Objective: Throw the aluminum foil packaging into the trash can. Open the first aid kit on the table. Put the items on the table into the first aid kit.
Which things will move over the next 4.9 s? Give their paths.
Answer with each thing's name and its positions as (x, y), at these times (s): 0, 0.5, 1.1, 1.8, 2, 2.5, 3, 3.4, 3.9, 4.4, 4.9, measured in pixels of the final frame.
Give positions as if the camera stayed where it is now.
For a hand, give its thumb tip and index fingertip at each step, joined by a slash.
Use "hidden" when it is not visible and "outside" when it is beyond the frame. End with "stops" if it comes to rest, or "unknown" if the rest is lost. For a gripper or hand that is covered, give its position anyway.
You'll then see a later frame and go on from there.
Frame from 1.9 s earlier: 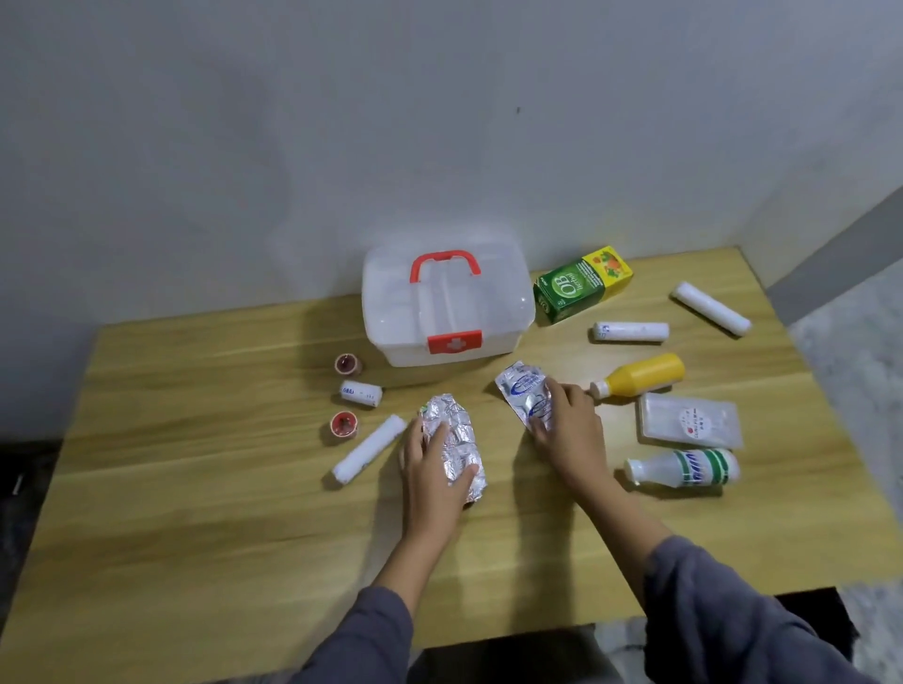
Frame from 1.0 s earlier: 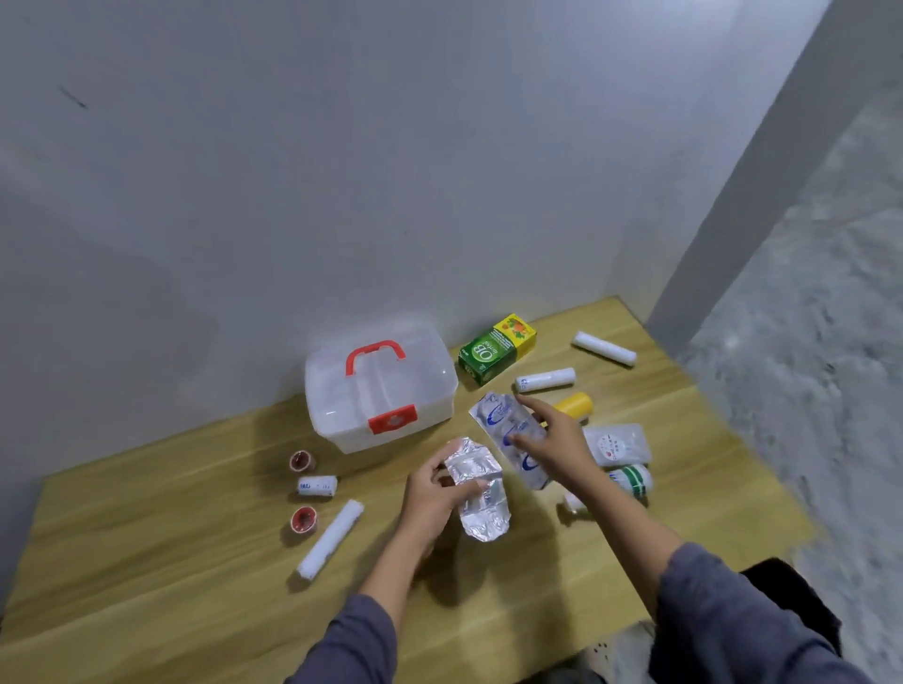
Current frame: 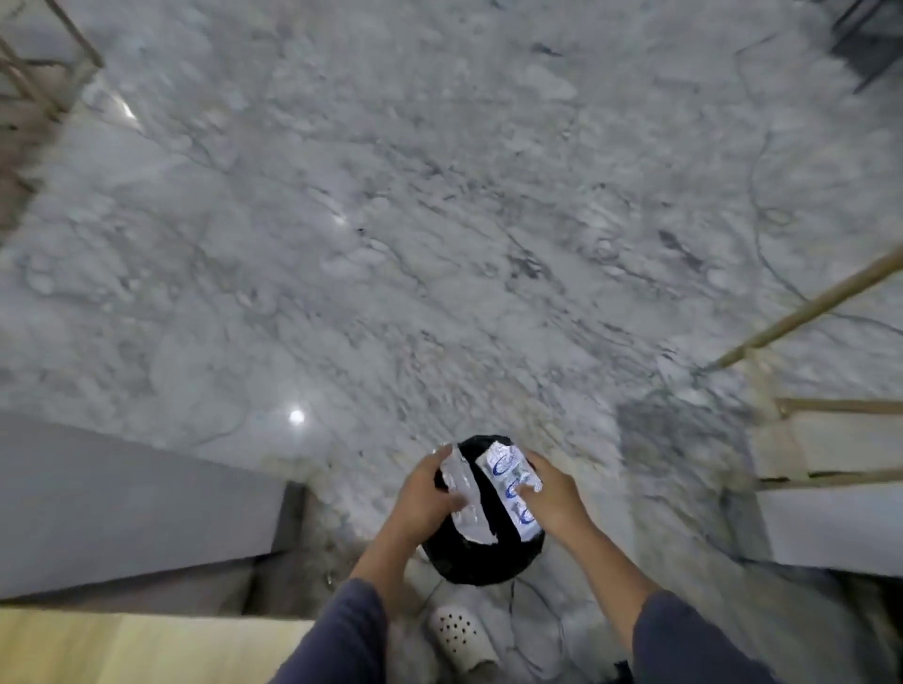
blue-printed foil packaging: (511, 489) (489, 483) hidden hidden hidden hidden hidden hidden hidden hidden hidden
left hand: (460, 505)/(446, 451) (472, 497)/(452, 464) (217, 496)/(160, 435) unknown
right hand: (524, 489)/(517, 449) (508, 497)/(524, 471) (326, 462)/(349, 381) unknown

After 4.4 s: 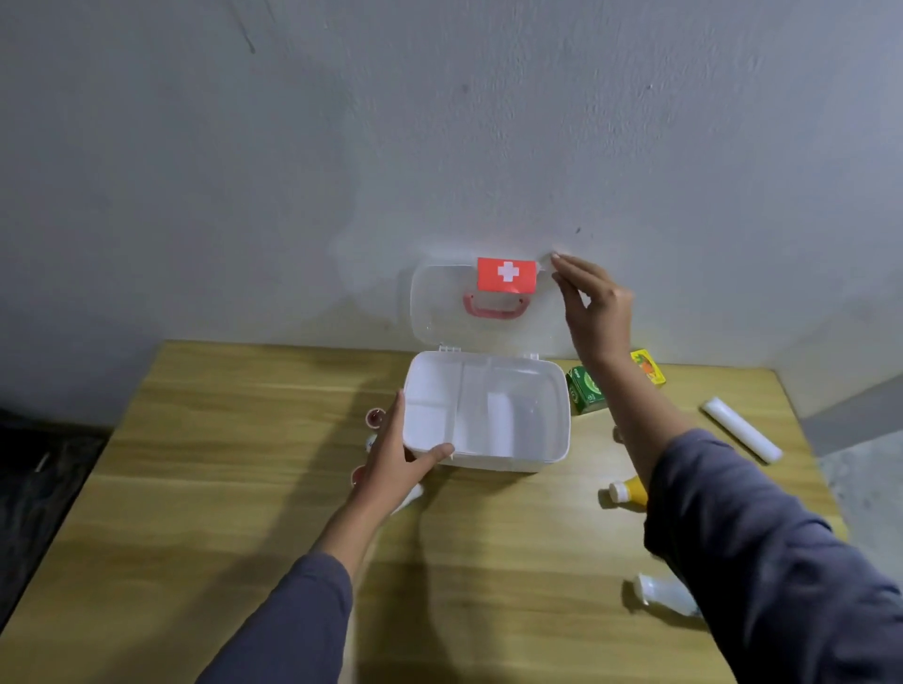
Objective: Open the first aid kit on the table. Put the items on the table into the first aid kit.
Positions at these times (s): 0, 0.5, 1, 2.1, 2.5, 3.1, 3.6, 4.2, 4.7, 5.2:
translucent first aid kit with red handle: (487, 388) (486, 417) (490, 416) (487, 419) (484, 415) (483, 413) (487, 414) (500, 408) stops
green and yellow medicine carton: (593, 384) (593, 384) (619, 370) (623, 428) (537, 432) (505, 445) (530, 446) stops
flat clear plastic case: (718, 550) (718, 550) (718, 550) (718, 550) (718, 550) (718, 550) (718, 550) (691, 540) (619, 436) (520, 418)
left hand: (458, 446)/(402, 386) (460, 484)/(402, 405) (461, 492)/(397, 414) (471, 490)/(407, 413) (472, 492)/(412, 412) (470, 491)/(404, 413) (472, 488)/(410, 412) (482, 481)/(417, 404) (490, 481)/(419, 402) (487, 478)/(426, 403)
right hand: (559, 276)/(555, 262) (578, 297)/(581, 284) (581, 364)/(610, 351) (606, 450)/(654, 403) (544, 462)/(543, 391) (508, 466)/(503, 409) (550, 445)/(545, 408) (702, 566)/(680, 507) (601, 462)/(614, 399) (508, 447)/(512, 397)

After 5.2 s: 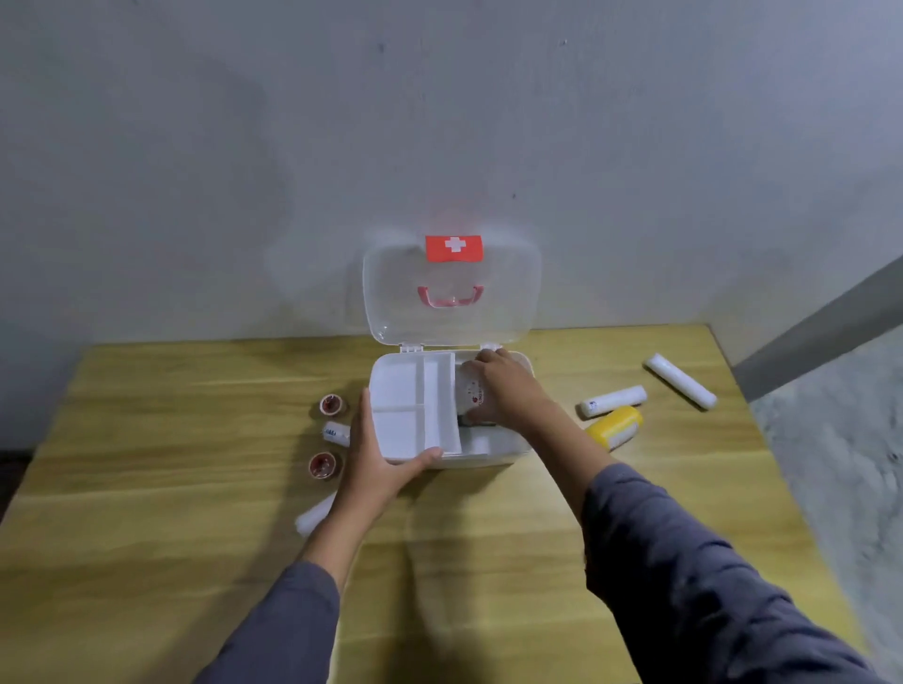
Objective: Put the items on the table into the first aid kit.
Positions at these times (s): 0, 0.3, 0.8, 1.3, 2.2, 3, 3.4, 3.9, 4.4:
white bottle with green label: (627, 547) (627, 547) (627, 547) (651, 544) (489, 422) (479, 430) stops
yellow bottle with white cap: (612, 429) (612, 429) (612, 429) (612, 429) (612, 429) (612, 429) (663, 484) (574, 386) (512, 426)
right hand: (464, 419)/(466, 370) (493, 408)/(482, 371) (503, 425)/(502, 390) (611, 585)/(609, 545) (479, 424)/(487, 403) (568, 435)/(578, 413) (615, 484)/(609, 471) (571, 361)/(573, 349) (504, 417)/(506, 392)

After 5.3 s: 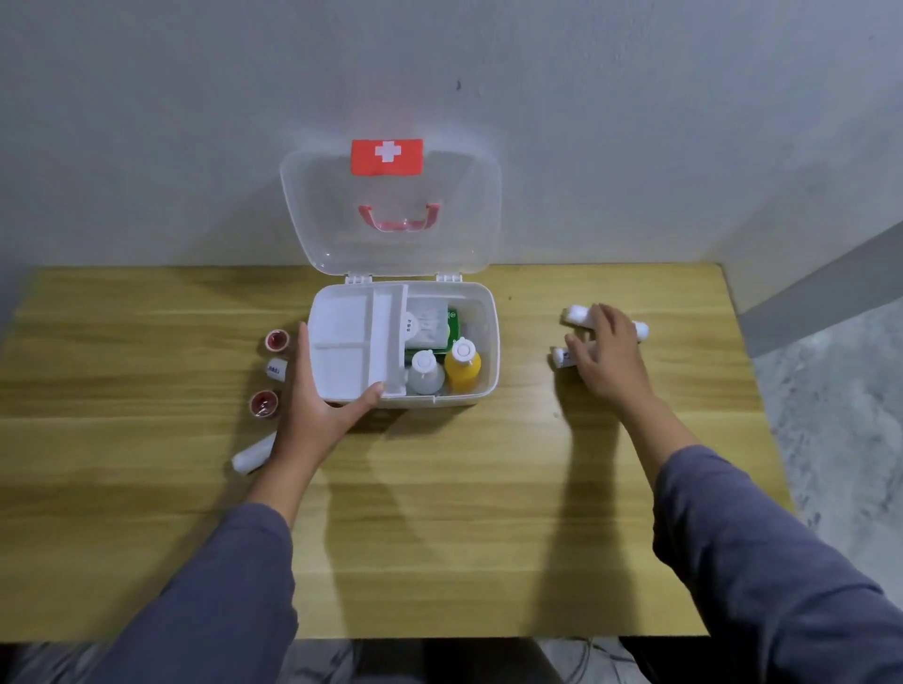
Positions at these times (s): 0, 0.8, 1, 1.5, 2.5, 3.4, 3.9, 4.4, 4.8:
white gauze roll with blue print: (571, 355) (537, 302) (497, 277) (483, 327) (474, 327) stops
long white gauze roll: (607, 322) (542, 285) (510, 255) (472, 309) (462, 309) stops
long white gauze roll: (254, 454) (254, 454) (254, 454) (254, 454) (254, 454) (294, 392) (286, 385) (278, 359) (331, 340)
short white bandage roll: (277, 369) (277, 369) (277, 369) (277, 369) (277, 369) (282, 368) (285, 367) (271, 342) (323, 314)
left hand: (380, 387)/(306, 324) (385, 387)/(302, 320) (385, 387)/(302, 317) (383, 388)/(300, 320) (329, 444)/(280, 379) (316, 399)/(299, 356) (301, 388)/(289, 352) (290, 372)/(273, 334) (347, 345)/(332, 291)
right hand: (569, 337)/(591, 312) (519, 305)/(530, 296) (482, 281)/(506, 265) (456, 335)/(465, 300) (488, 325)/(496, 296) (490, 323)/(487, 300) (492, 325)/(481, 307) stops

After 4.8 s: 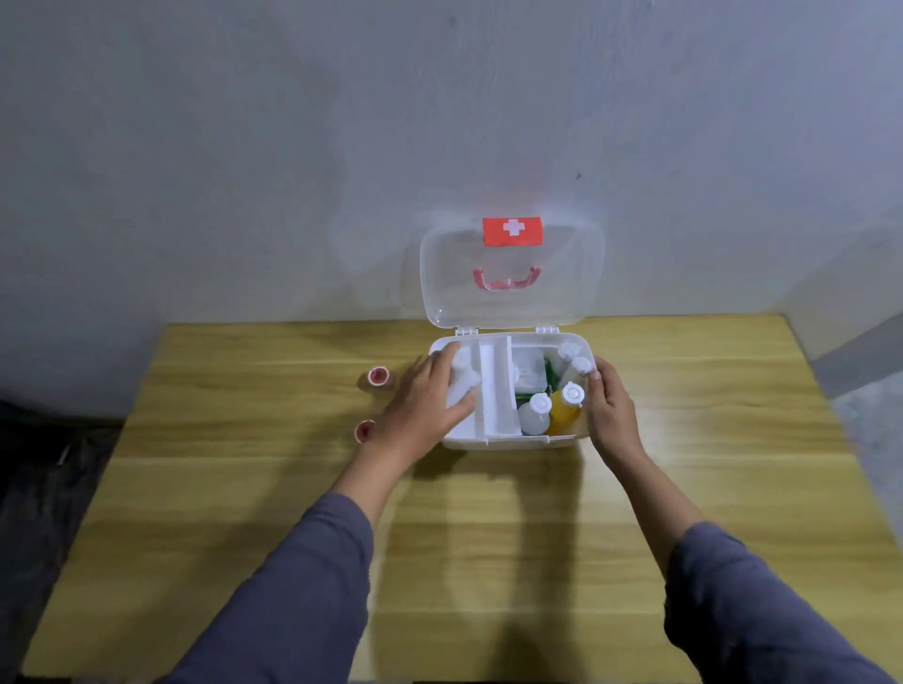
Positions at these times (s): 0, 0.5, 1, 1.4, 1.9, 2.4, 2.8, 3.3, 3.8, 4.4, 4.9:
long white gauze roll: (464, 384) (485, 414) (508, 380) (510, 379) (503, 381) (495, 383) stops
short white bandage roll: (459, 361) hidden hidden hidden (459, 404) stops
small red and white tape roll: (378, 375) (378, 375) (378, 375) (378, 375) (378, 375) (378, 375) (381, 362) (384, 341) (471, 353) stops
red and white tape roll: (365, 432) (365, 432) (365, 432) (365, 432) (365, 432) (373, 428) (386, 380) (378, 362) (459, 368) (450, 367) (449, 361)
left hand: (473, 388)/(456, 341) (481, 417)/(466, 366) (510, 374)/(480, 341) (506, 381)/(480, 345) (515, 374)/(484, 336) (381, 420)/(349, 406) (401, 376)/(363, 353) (398, 349)/(377, 331) (469, 370)/(469, 338) (448, 380)/(436, 355) (451, 376)/(425, 348)

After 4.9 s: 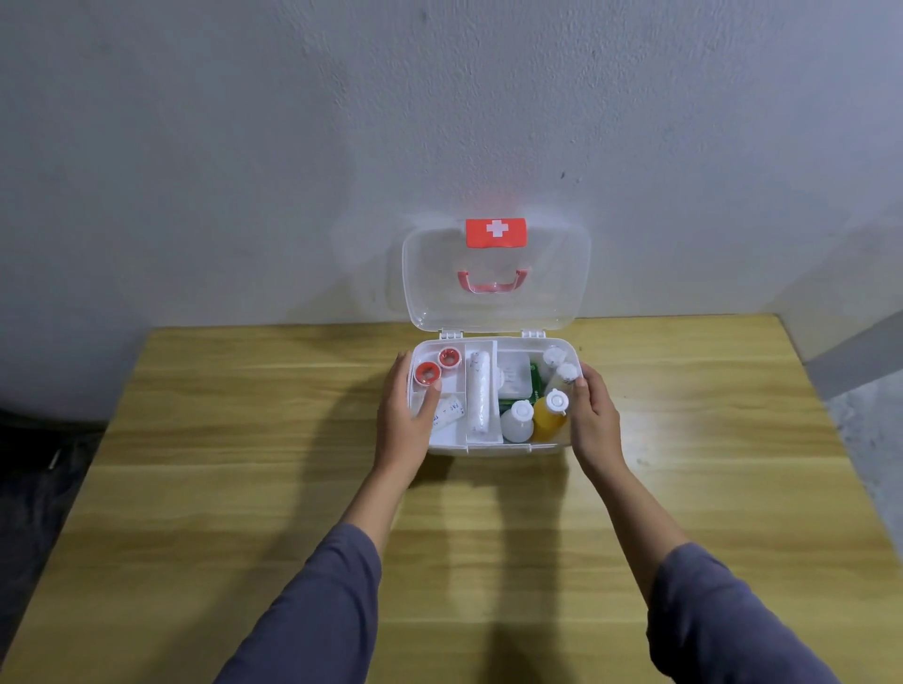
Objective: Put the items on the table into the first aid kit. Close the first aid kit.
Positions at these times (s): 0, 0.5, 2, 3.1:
left hand: (436, 381)/(410, 352) (480, 456)/(403, 383) (472, 433)/(433, 375) (464, 390)/(412, 344)
right hand: (579, 376)/(565, 361) (509, 259)/(512, 218) (514, 431)/(522, 398) (539, 384)/(594, 347)

